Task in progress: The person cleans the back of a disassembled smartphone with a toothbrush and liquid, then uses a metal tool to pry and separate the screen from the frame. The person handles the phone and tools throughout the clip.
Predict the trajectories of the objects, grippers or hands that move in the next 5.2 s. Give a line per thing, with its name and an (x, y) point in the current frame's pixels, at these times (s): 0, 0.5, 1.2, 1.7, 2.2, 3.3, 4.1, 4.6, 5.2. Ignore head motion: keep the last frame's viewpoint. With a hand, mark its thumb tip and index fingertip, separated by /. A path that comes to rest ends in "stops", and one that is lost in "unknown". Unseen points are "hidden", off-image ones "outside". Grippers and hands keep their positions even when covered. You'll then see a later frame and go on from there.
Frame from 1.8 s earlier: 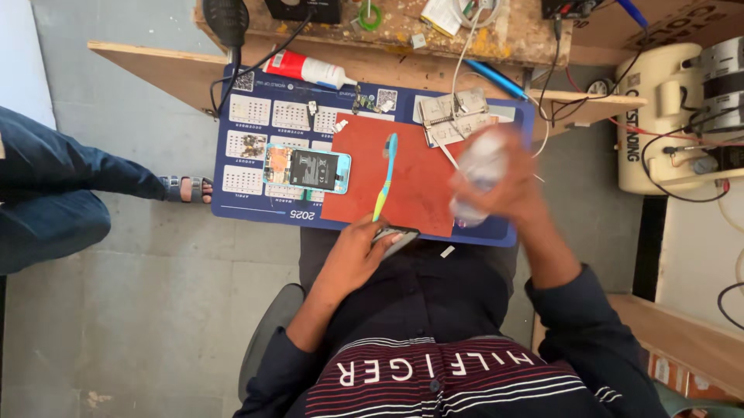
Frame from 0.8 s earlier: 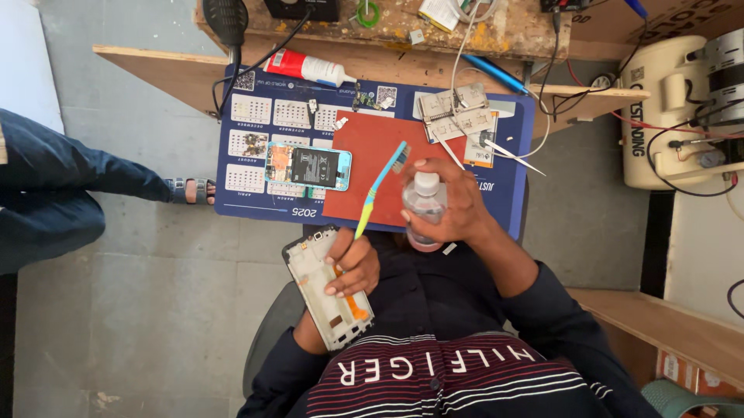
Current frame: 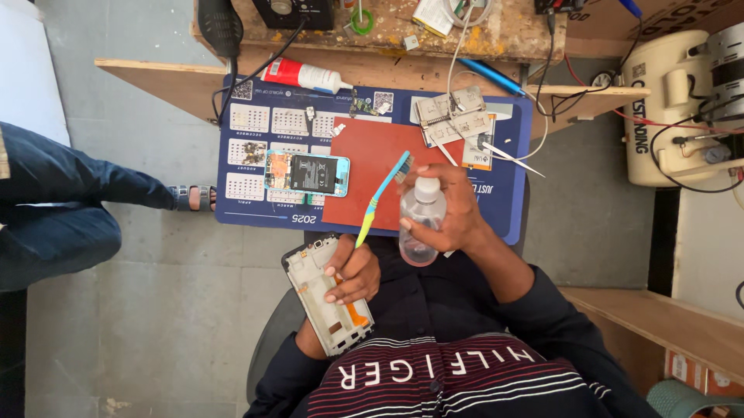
blue and green toothbrush: (380, 195) (374, 194) (382, 191) (499, 176) (472, 192) (462, 213) (451, 225) (456, 222) (451, 212)
grey phone screen frame: (328, 295) (326, 296) (339, 286) (368, 276) (340, 277) (410, 273) (412, 278) (414, 285) (412, 285)
clear plastic bottle: (422, 223) (546, 79) (519, 35) (519, 35) hidden hidden hidden hidden hidden
left hand: (330, 262)/(328, 272) (332, 264)/(329, 273) (336, 250)/(345, 259) (345, 230)/(369, 205) (340, 241)/(361, 231) (408, 254)/(414, 248) (375, 242)/(428, 244) (385, 246)/(435, 256) (391, 242)/(438, 248)
right hand: (404, 219)/(425, 171) (520, 54)/(637, 10) (423, 139)/(435, 93) (524, 141)/(527, 123) (468, 175)/(463, 148) (448, 217)/(443, 201) (412, 246)/(408, 227) (414, 243)/(407, 225) (415, 243)/(405, 233)

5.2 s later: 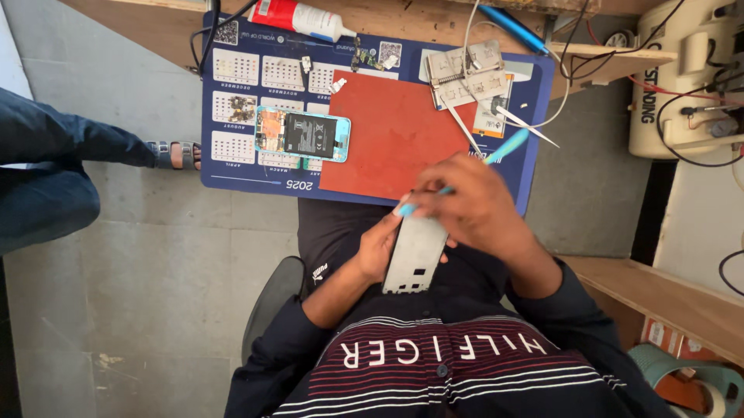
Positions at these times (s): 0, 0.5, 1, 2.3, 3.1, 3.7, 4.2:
blue and green toothbrush: (465, 174) (480, 146) (443, 177) (430, 217) (428, 224) (423, 223) (428, 209)
grey phone screen frame: (416, 248) (420, 246) (415, 249) (402, 186) (319, 186) (311, 189) (315, 194)
left hand: (395, 203)/(444, 211) (404, 204)/(450, 214) (399, 205)/(439, 212) (364, 157)/(415, 149) (260, 217)/(290, 137) (247, 225)/(256, 148) (249, 231)/(250, 154)
right hand: (423, 207)/(413, 196) (429, 208)/(415, 201) (428, 236)/(405, 229) (395, 252)/(383, 245) (396, 225)/(399, 231) (397, 219)/(396, 225) (401, 204)/(401, 200)

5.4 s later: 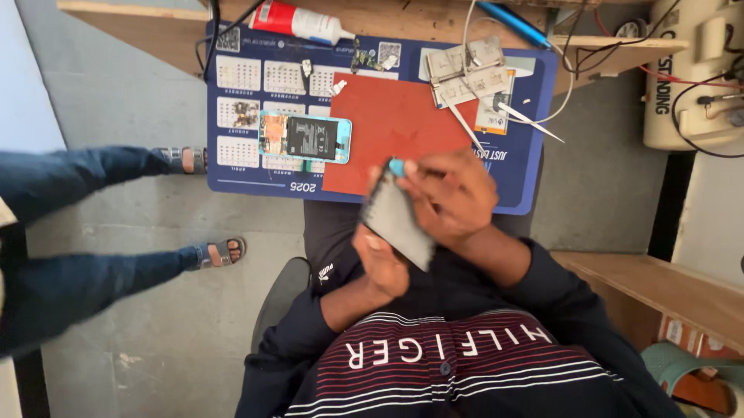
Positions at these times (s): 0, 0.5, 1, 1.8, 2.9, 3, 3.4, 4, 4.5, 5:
blue and green toothbrush: (432, 173) (451, 166) (472, 145) (496, 162) (496, 183) (470, 204) (418, 201) (437, 200) (403, 209) (383, 211)
grey phone screen frame: (399, 217) (404, 229) (400, 229) (403, 241) (400, 225) (401, 222) (399, 216) (401, 222) (391, 216) (377, 201)
left hand: (365, 241)/(372, 174) (365, 222)/(403, 182) (353, 215)/(406, 178) (351, 207)/(411, 166) (351, 211)/(392, 163) (358, 213)/(388, 161) (357, 217)/(378, 162) (357, 213)/(384, 171) (339, 206)/(376, 149) (321, 196)/(359, 139)
right hand: (401, 180)/(409, 170) (412, 170)/(415, 160) (416, 167)/(415, 158) (512, 141)/(530, 109) (481, 218)/(497, 187) (468, 225)/(481, 198) (440, 227)/(436, 204) (446, 227)/(439, 204) (435, 243)/(420, 217) (418, 242)/(399, 219)

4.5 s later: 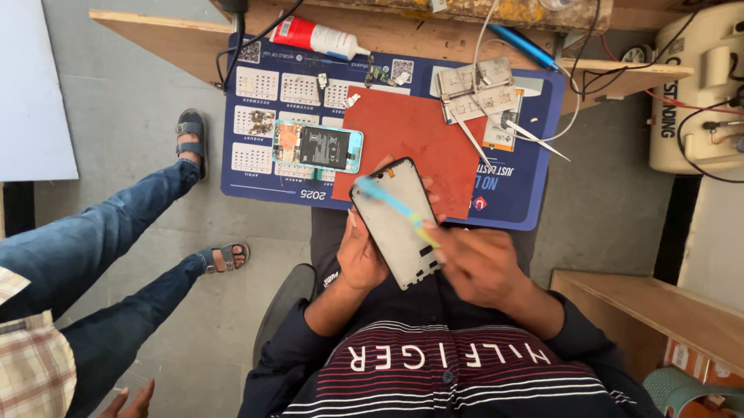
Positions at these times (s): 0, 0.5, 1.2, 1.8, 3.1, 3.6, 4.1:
blue and green toothbrush: (410, 217) (390, 218) (394, 221) (508, 215) (501, 135) stops
grey phone screen frame: (398, 224) (385, 209) (383, 207) (386, 215) (417, 188) (427, 169) (429, 179)
thin metal pry tool: (472, 140) (472, 140) (472, 140) (472, 140) (478, 150) (471, 153) (436, 161)
left hand: (348, 211)/(386, 158) (331, 201)/(370, 148) (332, 196)/(374, 149) (335, 185)/(385, 148) (414, 196)/(419, 142) (426, 192)/(411, 143) (420, 219)/(407, 167)
right hand: (440, 253)/(426, 226) (423, 251)/(406, 227) (426, 258)/(404, 225) (518, 235)/(516, 200) (492, 137)/(498, 134) (474, 143)/(479, 130) (463, 167)/(465, 162)

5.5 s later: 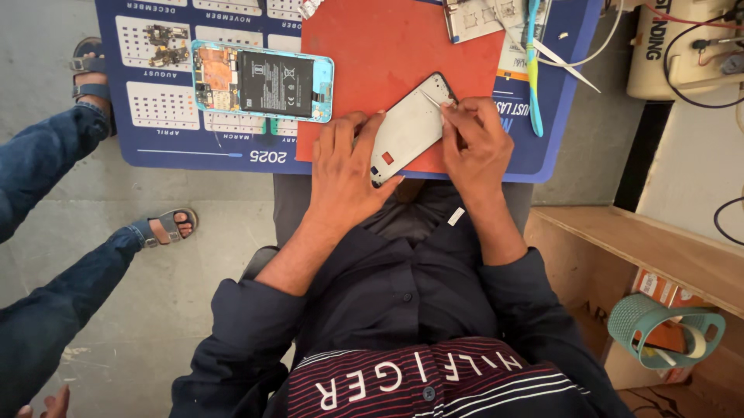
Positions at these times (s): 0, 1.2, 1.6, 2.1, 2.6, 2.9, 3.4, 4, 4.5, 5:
thin metal pry tool: (434, 101) (438, 103) (428, 96) (420, 101) (414, 99) (416, 103) (424, 103) (454, 104) stops
left hand: (396, 178)/(380, 113) (394, 179)/(378, 113) (394, 178)/(379, 114) (393, 179)/(378, 114) (393, 179)/(378, 114) (392, 179)/(377, 114) (393, 178)/(377, 113) (391, 178)/(374, 110) (392, 181)/(364, 99) (391, 181)/(364, 97)
right hand: (448, 112)/(449, 105) (432, 119)/(438, 99) (432, 115)/(425, 92) (430, 112)/(421, 94) (431, 113)/(419, 96) (431, 111)/(417, 97) (439, 110)/(428, 90) (466, 118)/(466, 97) (446, 128)/(446, 116) (449, 124)/(448, 114)

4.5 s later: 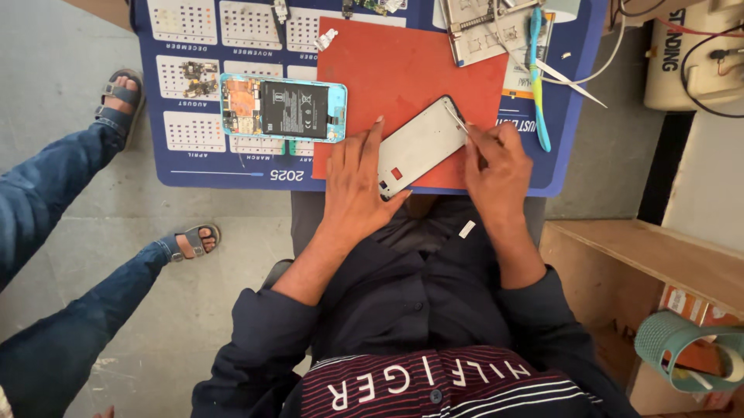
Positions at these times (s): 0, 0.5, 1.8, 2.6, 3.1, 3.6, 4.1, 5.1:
blue and green toothbrush: (536, 79) (536, 79) (536, 79) (536, 79) (536, 79) (536, 79) (536, 76) (459, 132)
thin metal pry tool: (458, 121) (460, 120) hidden (379, 172) (383, 167) (383, 168) hidden hidden
left hand: (406, 196)/(377, 119) (405, 196)/(378, 117) (393, 207)/(375, 107) (389, 206)/(370, 106) (389, 207)/(371, 106) (388, 207)/(369, 106) (392, 209)/(370, 105) (394, 194)/(355, 104)
right hand: (458, 144)/(457, 132) (460, 140)/(459, 131) (445, 153)/(443, 138) (402, 188)/(391, 169) (403, 182)/(394, 169) (401, 185)/(394, 171) (506, 125)/(525, 110) (458, 170)/(459, 147)

